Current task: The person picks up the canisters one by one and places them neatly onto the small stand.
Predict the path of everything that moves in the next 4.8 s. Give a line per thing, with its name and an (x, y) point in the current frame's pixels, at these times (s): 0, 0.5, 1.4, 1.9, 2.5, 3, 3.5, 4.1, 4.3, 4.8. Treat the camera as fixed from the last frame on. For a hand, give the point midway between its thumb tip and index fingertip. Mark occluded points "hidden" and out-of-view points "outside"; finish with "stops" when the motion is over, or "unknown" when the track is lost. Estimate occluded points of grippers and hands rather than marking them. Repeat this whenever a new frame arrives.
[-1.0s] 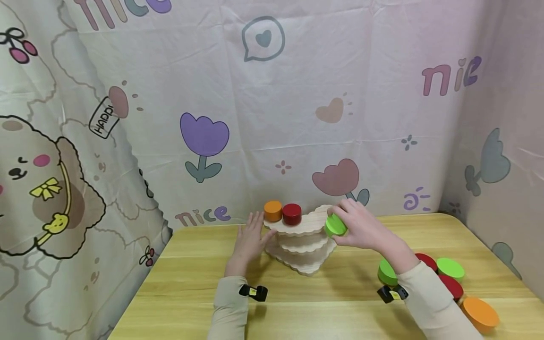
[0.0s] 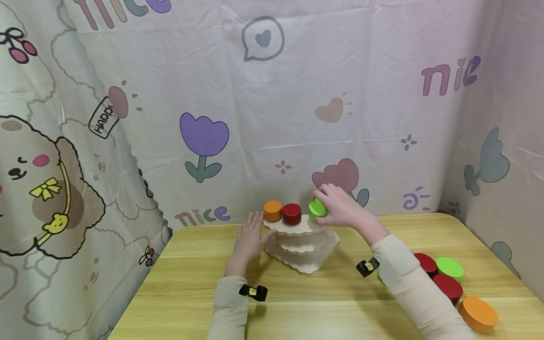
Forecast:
right hand: (310, 211) (305, 211) (302, 212) (304, 213) (322, 219) (341, 238) (356, 254) (372, 269) (377, 271) (381, 273)

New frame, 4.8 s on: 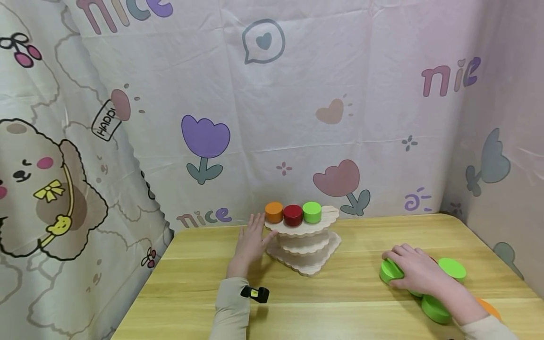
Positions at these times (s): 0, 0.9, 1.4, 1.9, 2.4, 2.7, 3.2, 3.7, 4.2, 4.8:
green round canister: (391, 272) (373, 252) (362, 238) (350, 221) (340, 211) (335, 209) (330, 206) stops
right hand: (382, 274) (365, 254) (354, 240) (341, 223) (332, 212) (327, 209) (323, 205) (319, 205) (320, 206) (335, 214)

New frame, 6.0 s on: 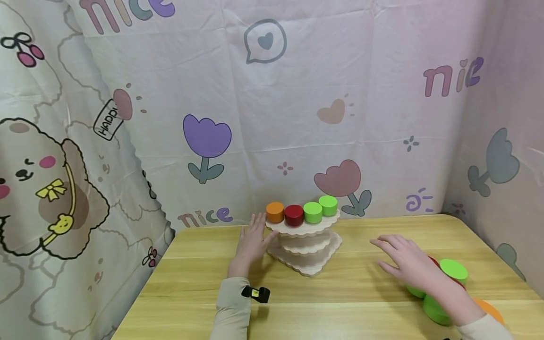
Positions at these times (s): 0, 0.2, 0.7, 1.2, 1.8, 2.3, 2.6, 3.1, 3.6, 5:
green round canister: (437, 310) (437, 310) (437, 310) (437, 310) (438, 307) (438, 307) (436, 306) (423, 302) (399, 291) (334, 270)
right hand: (372, 255) (379, 259) (395, 273) (413, 295) (425, 308) (430, 313) (429, 312) (414, 304) (390, 295) (326, 274)

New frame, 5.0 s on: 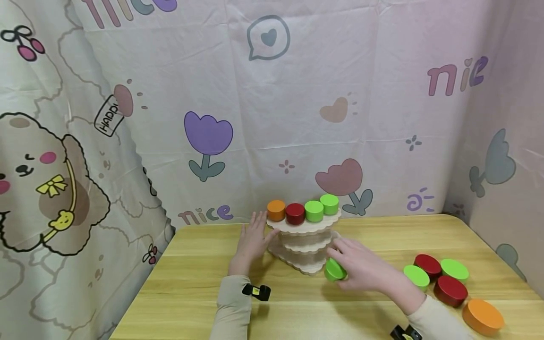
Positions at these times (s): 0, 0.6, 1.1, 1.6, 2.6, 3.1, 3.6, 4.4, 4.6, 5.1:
green round canister: (336, 269) (317, 256) (309, 250) (303, 247) (293, 243) stops
right hand: (327, 273) (309, 259) (300, 254) (297, 253) (290, 245) (292, 247) (303, 254) (341, 268) (355, 271) (382, 277)

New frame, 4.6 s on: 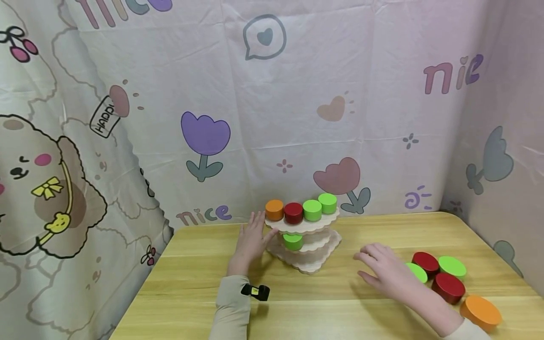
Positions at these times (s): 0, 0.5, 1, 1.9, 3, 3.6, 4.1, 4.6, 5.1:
orange round canister: (480, 313) (480, 313) (480, 313) (479, 315) (471, 314) (448, 311) (419, 304) (392, 293) (372, 281)
right hand: (353, 269) (380, 276) (406, 283) (462, 300) (462, 318) (436, 312) (405, 309) (382, 298) (364, 287)

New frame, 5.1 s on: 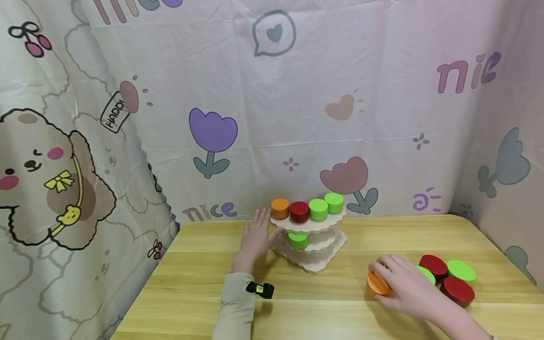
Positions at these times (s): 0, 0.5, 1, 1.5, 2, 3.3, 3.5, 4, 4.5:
orange round canister: (379, 283) (362, 270) (347, 257) (332, 247) (328, 245) (324, 242) stops
right hand: (369, 288) (354, 274) (338, 259) (323, 250) (319, 248) (316, 247) (315, 246) (313, 243) (317, 247)

